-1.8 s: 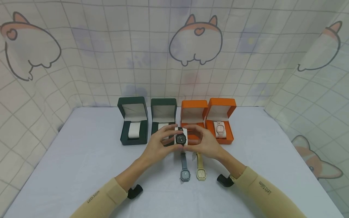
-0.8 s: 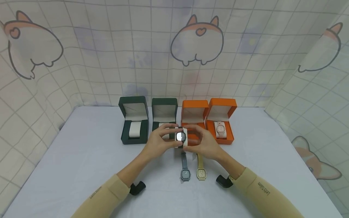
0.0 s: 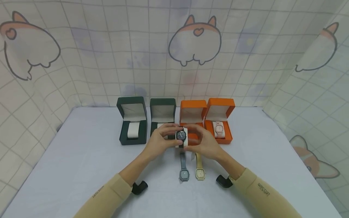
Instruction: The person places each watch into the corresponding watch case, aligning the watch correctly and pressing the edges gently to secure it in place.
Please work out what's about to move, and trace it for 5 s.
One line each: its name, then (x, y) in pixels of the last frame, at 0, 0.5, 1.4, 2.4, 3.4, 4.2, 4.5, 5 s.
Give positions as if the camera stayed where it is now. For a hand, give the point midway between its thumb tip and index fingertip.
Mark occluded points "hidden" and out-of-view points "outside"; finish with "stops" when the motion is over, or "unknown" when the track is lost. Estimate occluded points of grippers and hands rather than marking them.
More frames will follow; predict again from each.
black wristwatch: (181, 136) (184, 135) (192, 131) (193, 129) (193, 131) (196, 132) stops
white watch cushion: (182, 137) (184, 136) (192, 133) (193, 132) (194, 133) (200, 134) stops
left hand: (181, 135) (184, 135) (183, 135) (182, 137) (187, 137) (197, 127) (205, 121) (213, 109)
right hand: (183, 136) (185, 136) (193, 131) (194, 129) (193, 130) (207, 122) (220, 108) (227, 98)

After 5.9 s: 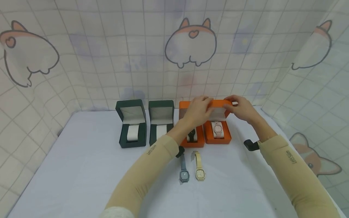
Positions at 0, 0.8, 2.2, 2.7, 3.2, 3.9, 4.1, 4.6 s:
orange watch box: (218, 122) (219, 123) (221, 125) (221, 127) stops
left hand: (212, 104) (212, 106) (215, 115) (216, 116) (217, 119) (217, 122) (217, 123) (217, 126)
right hand: (221, 103) (223, 107) (224, 112) (224, 116) (224, 118) (224, 122) (224, 123) (224, 125)

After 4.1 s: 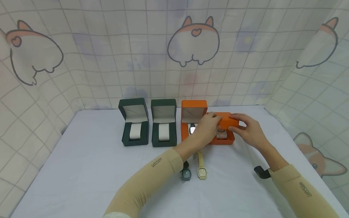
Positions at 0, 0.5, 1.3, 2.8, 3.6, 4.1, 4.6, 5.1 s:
left hand: (219, 122) (219, 125) (219, 131) (196, 111) (190, 103) (191, 104) (190, 106) (190, 107)
right hand: (226, 122) (227, 124) (227, 130) (211, 110) (200, 102) (199, 104) (199, 106) (199, 108)

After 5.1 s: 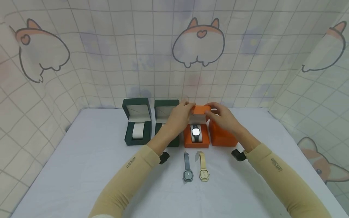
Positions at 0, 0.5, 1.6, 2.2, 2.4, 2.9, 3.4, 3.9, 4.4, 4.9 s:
left hand: (194, 108) (194, 114) (194, 121) (194, 124) (194, 125) (193, 127) (193, 129) (193, 131) (193, 134) (192, 134)
right hand: (203, 110) (204, 115) (203, 122) (203, 125) (202, 125) (202, 127) (201, 128) (201, 130) (200, 132) (199, 133)

